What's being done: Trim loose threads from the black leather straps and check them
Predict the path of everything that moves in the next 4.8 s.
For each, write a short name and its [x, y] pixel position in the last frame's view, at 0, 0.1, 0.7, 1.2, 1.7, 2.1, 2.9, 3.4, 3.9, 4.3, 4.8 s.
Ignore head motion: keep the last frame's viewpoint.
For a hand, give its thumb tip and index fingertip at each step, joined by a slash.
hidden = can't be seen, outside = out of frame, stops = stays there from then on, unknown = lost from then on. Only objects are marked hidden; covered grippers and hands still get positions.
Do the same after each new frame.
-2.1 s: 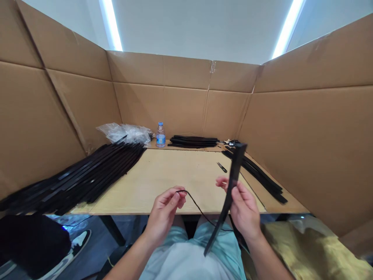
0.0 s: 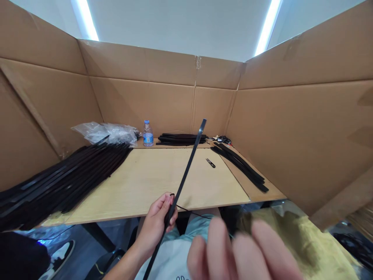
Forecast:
black leather strap: [174, 205] [173, 205] [202, 206] [219, 196] [218, 195] [214, 205] [210, 210] stops
thin black cord: [195, 213] [190, 210] [177, 207] [167, 205] [163, 207] [173, 209] hidden hidden hidden hidden hidden
left hand: [175, 195]/[174, 206] [174, 193]/[173, 206] [178, 202]/[181, 212] [143, 176]/[143, 176] [151, 181]/[145, 181] [168, 201]/[178, 195] [179, 209]/[184, 209] [175, 206]/[181, 205] [173, 206]/[181, 207] [170, 207]/[180, 205] [172, 205]/[177, 206]

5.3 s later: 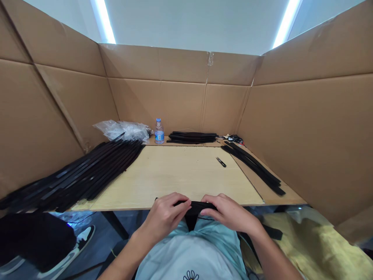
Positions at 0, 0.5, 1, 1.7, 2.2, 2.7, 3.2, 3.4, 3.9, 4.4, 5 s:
black leather strap: [221, 212] [222, 213] [222, 213] [222, 213] [222, 213] [225, 206] [221, 207] [218, 211] [218, 222] [220, 217] [222, 201]
thin black cord: hidden hidden hidden hidden hidden [177, 205] hidden hidden hidden hidden [199, 205]
left hand: [188, 206]/[193, 206] [188, 208]/[194, 209] [189, 210]/[194, 213] [188, 210]/[194, 213] [185, 209]/[192, 210] [161, 188]/[164, 193] [187, 211]/[193, 208] [203, 224]/[204, 199] [198, 218]/[198, 216] [196, 207]/[195, 213] [194, 209]/[201, 215]
right hand: [200, 212]/[198, 209] [201, 218]/[198, 213] [200, 214]/[198, 215] [199, 217]/[199, 217] [199, 208]/[198, 211] [205, 201]/[208, 206] [205, 205]/[205, 210] [203, 208]/[199, 210] [200, 222]/[198, 223] [202, 217]/[206, 221] [202, 197]/[202, 199]

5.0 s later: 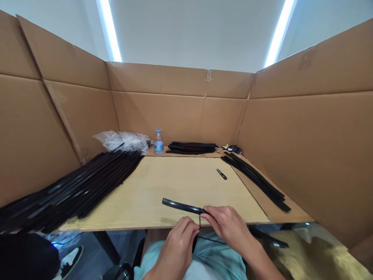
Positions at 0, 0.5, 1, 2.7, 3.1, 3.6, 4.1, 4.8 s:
black leather strap: [224, 219] [220, 230] [219, 232] [222, 219] [226, 210] [217, 232] [215, 251] [216, 231]
thin black cord: [200, 224] hidden hidden [179, 212] [175, 198] [200, 215] hidden hidden
left hand: [195, 229]/[202, 236] [189, 227]/[192, 230] [186, 218]/[189, 228] [160, 204]/[160, 207] [153, 200]/[155, 198] [199, 240]/[203, 231] [197, 242]/[201, 247] [198, 233]/[197, 242]
right hand: [202, 214]/[203, 216] [195, 229]/[200, 233] [194, 234]/[198, 235] [209, 220]/[206, 218] [217, 211]/[210, 208] [208, 235]/[202, 233] [209, 255]/[207, 254] [207, 236]/[207, 237]

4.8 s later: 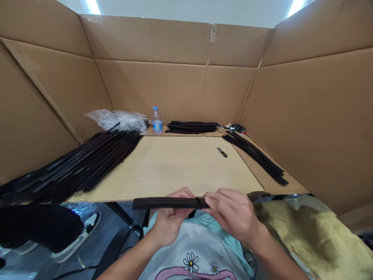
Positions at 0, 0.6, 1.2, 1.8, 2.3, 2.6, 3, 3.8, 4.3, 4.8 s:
black leather strap: [214, 203] [223, 201] [221, 208] [217, 207] [220, 195] [218, 201] [219, 202] [212, 203] [208, 201] [209, 206]
thin black cord: hidden hidden hidden hidden [179, 197] [189, 206] [205, 222] hidden hidden hidden
left hand: [196, 205]/[196, 212] [192, 202]/[197, 201] [187, 195]/[193, 201] [183, 195]/[185, 200] [173, 196]/[176, 195] [197, 208]/[200, 194] [193, 200]/[198, 207] [194, 197]/[195, 191] [191, 189]/[191, 192] [193, 197]/[194, 195]
right hand: [205, 207]/[206, 208] [200, 201]/[203, 198] [196, 208]/[200, 204] [193, 206]/[191, 202] [209, 198]/[205, 190] [203, 204]/[201, 197] [201, 205]/[200, 197] [201, 199]/[195, 199] [198, 193]/[195, 196] [197, 208]/[192, 190]

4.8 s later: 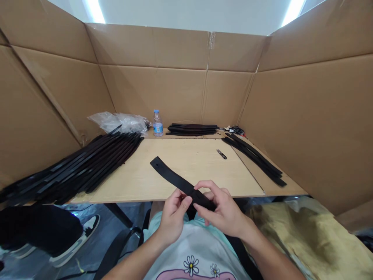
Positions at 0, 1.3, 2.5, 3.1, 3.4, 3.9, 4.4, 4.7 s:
black leather strap: [209, 205] [214, 212] [209, 211] [205, 209] [204, 210] [203, 213] [203, 211] [203, 207]
left hand: [193, 196]/[194, 195] [195, 205]/[200, 201] [193, 199]/[192, 205] [194, 202]/[190, 202] [199, 203]/[193, 203] [194, 201]/[184, 204] [194, 198]/[186, 204] [187, 193]/[180, 203]
right hand: [197, 208]/[192, 190] [197, 214]/[201, 199] [199, 201]/[186, 196] [198, 205]/[191, 186] [193, 218]/[188, 197] [196, 205]/[202, 199] [198, 189]/[202, 200] [199, 199]/[195, 200]

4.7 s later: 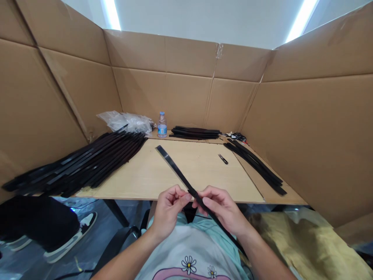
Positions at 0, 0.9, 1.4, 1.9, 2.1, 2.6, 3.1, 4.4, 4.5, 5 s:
black leather strap: [205, 208] [205, 207] [206, 206] [203, 205] [201, 209] [202, 212] [201, 209] [205, 208] [204, 214] [210, 216]
thin black cord: [200, 216] hidden hidden [183, 198] [181, 199] [183, 200] [180, 195] hidden hidden hidden
left hand: [190, 193]/[183, 203] [191, 197]/[183, 201] [189, 191]/[180, 200] [200, 211]/[182, 202] [199, 207]/[184, 200] [198, 206]/[183, 204] [195, 202]/[182, 199] [197, 203]/[197, 198] [198, 206]/[199, 201] [203, 215]/[200, 209]
right hand: [202, 199]/[198, 200] [197, 205]/[192, 201] [194, 206]/[198, 197] [203, 203]/[198, 197] [196, 211]/[193, 193] [193, 220]/[204, 209] [196, 202]/[195, 194] [197, 208]/[190, 189] [200, 203]/[188, 190] [201, 197]/[189, 203]

